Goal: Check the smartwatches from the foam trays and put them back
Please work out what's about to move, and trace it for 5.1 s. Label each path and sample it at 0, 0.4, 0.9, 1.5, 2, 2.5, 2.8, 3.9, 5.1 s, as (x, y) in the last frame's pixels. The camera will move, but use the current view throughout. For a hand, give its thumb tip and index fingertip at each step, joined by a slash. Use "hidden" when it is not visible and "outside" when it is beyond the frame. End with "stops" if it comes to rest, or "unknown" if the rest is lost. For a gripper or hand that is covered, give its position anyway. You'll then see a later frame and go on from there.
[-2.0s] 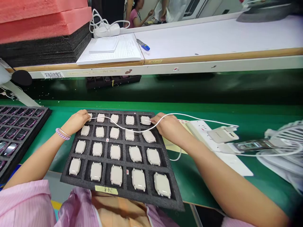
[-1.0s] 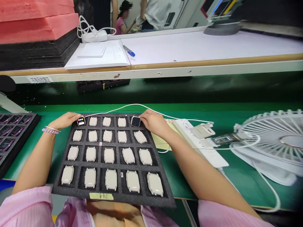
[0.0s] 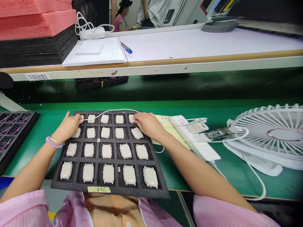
black foam tray with yellow label: (108, 150) (108, 150) (100, 142) (80, 129) (114, 157) (114, 153) stops
white smartwatch: (66, 170) (66, 170) (66, 170) (66, 170) (66, 170) (89, 118) stops
white smartwatch: (71, 149) (71, 149) (71, 149) (71, 149) (97, 117) (100, 117) (100, 117) (101, 115) (103, 116)
white smartwatch: (77, 132) (77, 132) (77, 132) (77, 132) hidden hidden hidden hidden (116, 115)
white smartwatch: (81, 119) (130, 115) stops
white smartwatch: (132, 118) (152, 186) stops
white charging cable: (135, 112) (165, 190) (141, 191) (179, 186) hidden hidden hidden hidden hidden
white charging cable: (160, 151) (185, 149) (197, 204) (195, 214) hidden hidden hidden hidden hidden
left hand: (80, 121)/(80, 122) (125, 215)/(134, 223) (104, 179)/(106, 179) (56, 143)/(57, 137) (81, 143)/(80, 135) (91, 121)/(91, 116) stops
right hand: (134, 119)/(132, 121) (189, 130)/(189, 128) (155, 149)/(154, 154) (144, 150)/(141, 152) (106, 118)/(104, 115) (105, 120)/(104, 116) (105, 121)/(103, 117) (104, 120)/(103, 116) (117, 119)/(117, 116)

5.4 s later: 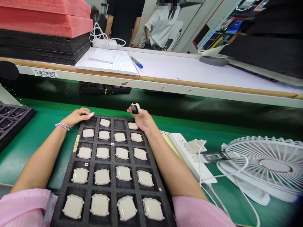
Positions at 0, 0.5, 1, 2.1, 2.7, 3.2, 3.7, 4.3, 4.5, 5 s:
white smartwatch: (90, 115) (88, 114) (90, 119) (90, 122) (88, 117) (92, 122) (92, 121) (86, 113) stops
white smartwatch: (135, 109) (137, 109) (119, 125) stops
white smartwatch: (136, 137) (136, 137) (136, 137) (136, 137) (136, 138) (145, 130) (154, 129) (157, 128) (157, 129) (155, 129)
left hand: (92, 118)/(91, 117) (90, 115)/(91, 115) (92, 122)/(90, 120) (92, 125)/(91, 122) (91, 120)/(91, 121) (94, 124)/(92, 122) (93, 125)/(92, 122) (87, 114)/(89, 114) stops
right hand: (135, 109)/(129, 111) (138, 108)/(131, 110) (133, 125)/(129, 122) (135, 129)/(133, 125) (137, 141)/(137, 136) (143, 135)/(144, 133) (158, 130)/(150, 130) (161, 130)/(153, 130) stops

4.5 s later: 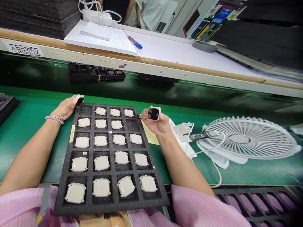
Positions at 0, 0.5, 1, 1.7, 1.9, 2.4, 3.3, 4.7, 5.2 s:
white smartwatch: (80, 100) (81, 101) (87, 111) (88, 111) (86, 111) (91, 112) stops
white smartwatch: (84, 122) (84, 122) (84, 122) (84, 122) (84, 122) (84, 123) (77, 110) (85, 123) (85, 123)
white smartwatch: (101, 124) (101, 124) (101, 124) (101, 124) (101, 124) (101, 124) (101, 124) (102, 110) (96, 110)
white smartwatch: (116, 124) (116, 124) (116, 124) (116, 124) (116, 124) (115, 125) (132, 111) (117, 124) (117, 124)
white smartwatch: (153, 113) (151, 114) (134, 123) (133, 124) stops
white smartwatch: (136, 139) (136, 139) (136, 139) (136, 139) (136, 139) (136, 139) (136, 139) (159, 128) (157, 126)
left hand: (79, 100)/(81, 100) (81, 102)/(82, 101) (86, 115)/(84, 111) (87, 114)/(85, 111) (86, 114)/(85, 110) (83, 127)/(83, 121) (74, 111)/(80, 109) (104, 117)/(103, 114) (98, 111)/(100, 108)
right hand: (159, 114)/(150, 115) (157, 114)/(149, 117) (133, 127)/(135, 123) (131, 127)/(133, 124) (131, 128)/(131, 124) (117, 128)/(115, 125) (133, 110)/(127, 113) (162, 133)/(149, 130) (167, 128)/(151, 128)

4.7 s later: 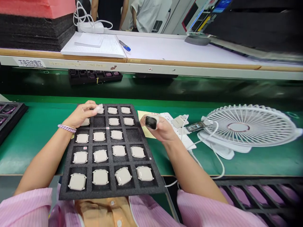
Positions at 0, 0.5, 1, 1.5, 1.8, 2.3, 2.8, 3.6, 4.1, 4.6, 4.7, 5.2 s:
white smartwatch: (82, 138) (82, 138) (82, 138) (83, 138) (83, 137) (83, 125) (76, 118) (83, 125) (85, 124) (89, 123) (89, 123) hidden
white smartwatch: (99, 136) (99, 136) (99, 136) (99, 136) (99, 136) (99, 136) (99, 136) (99, 136) (99, 123) (96, 113) (96, 113) (100, 123)
white smartwatch: (151, 122) (149, 120) (149, 120) (133, 135) (133, 134) (126, 120) (134, 116) (128, 120) (129, 120) (128, 122) stops
left hand: (100, 115)/(100, 113) (94, 110)/(97, 107) (99, 117)/(100, 114) (82, 138)/(82, 132) (82, 140)/(83, 135) (82, 130)/(83, 123) (78, 121)/(79, 120) (83, 128)/(85, 123) (99, 128)/(98, 122) (95, 114)/(93, 117) (95, 115)/(93, 118) (99, 128)/(99, 123)
right hand: (151, 125)/(143, 125) (155, 120)/(145, 123) (156, 121)/(144, 123) (132, 138)/(133, 134) (132, 136)/(133, 134) (126, 125)/(127, 121) (132, 118)/(131, 117) (127, 123)/(128, 121) stops

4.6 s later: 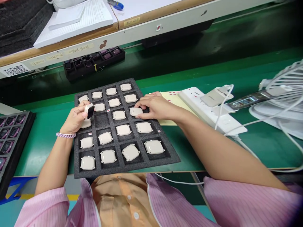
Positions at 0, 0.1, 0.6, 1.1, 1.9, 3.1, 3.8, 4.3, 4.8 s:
white smartwatch: (89, 112) (90, 112) (102, 119) stops
white smartwatch: (119, 115) (119, 115) (119, 115) (118, 115) (116, 102) (118, 117) stops
white smartwatch: (105, 138) (105, 138) (105, 138) (105, 138) (105, 138) (105, 138) (89, 124) (93, 124) (103, 138)
white smartwatch: (123, 130) (123, 130) (123, 130) (123, 130) (123, 130) (123, 130) (127, 123) (129, 121) (123, 132)
white smartwatch: (144, 127) (144, 127) (144, 127) (144, 127) (153, 115) hidden (143, 129) stops
left hand: (89, 114)/(92, 114) (89, 114)/(92, 115) (103, 124)/(102, 119) (120, 120)/(120, 113) (119, 104)/(116, 105) (102, 141)/(103, 133) (92, 129)/(93, 124) (97, 132)/(97, 127) (87, 144)/(90, 138)
right hand: (136, 115)/(138, 112) (136, 115)/(138, 112) (136, 116)/(138, 112) (143, 121)/(141, 116) (154, 119)/(149, 118) (126, 135)/(126, 127) (127, 128)/(128, 123) (129, 125)/(133, 121) (125, 136)/(124, 130)

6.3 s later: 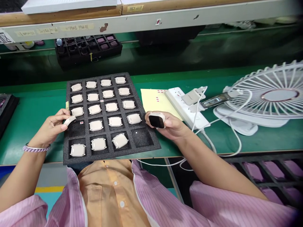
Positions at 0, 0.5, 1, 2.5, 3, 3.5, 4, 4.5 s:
white smartwatch: (70, 120) (68, 121) (78, 131) (78, 131) (78, 131) hidden hidden hidden
white smartwatch: (78, 150) (78, 150) (79, 151) (59, 137) (79, 148) (77, 150) (73, 153) (66, 159)
white smartwatch: (98, 144) (98, 144) (98, 144) (98, 144) (98, 144) (99, 144) (101, 145) (74, 132)
white smartwatch: (120, 141) (120, 141) (120, 141) (120, 141) (120, 141) (120, 141) (121, 142) (122, 131)
white smartwatch: (157, 120) (155, 121) (155, 123) (142, 138) (142, 138) (141, 137) (139, 139) (137, 143)
left hand: (70, 125)/(73, 119) (68, 124)/(73, 121) (71, 144)/(76, 138) (55, 141)/(63, 140) (76, 147)/(79, 141) (98, 149)/(96, 140) (100, 152)/(98, 141) (77, 141)/(88, 134)
right hand: (163, 123)/(151, 123) (162, 123)/(150, 123) (159, 126)/(151, 127) (141, 143)/(140, 137) (141, 141)/(140, 135) (139, 138)/(139, 135) (124, 140)/(121, 140) (125, 137)/(122, 135)

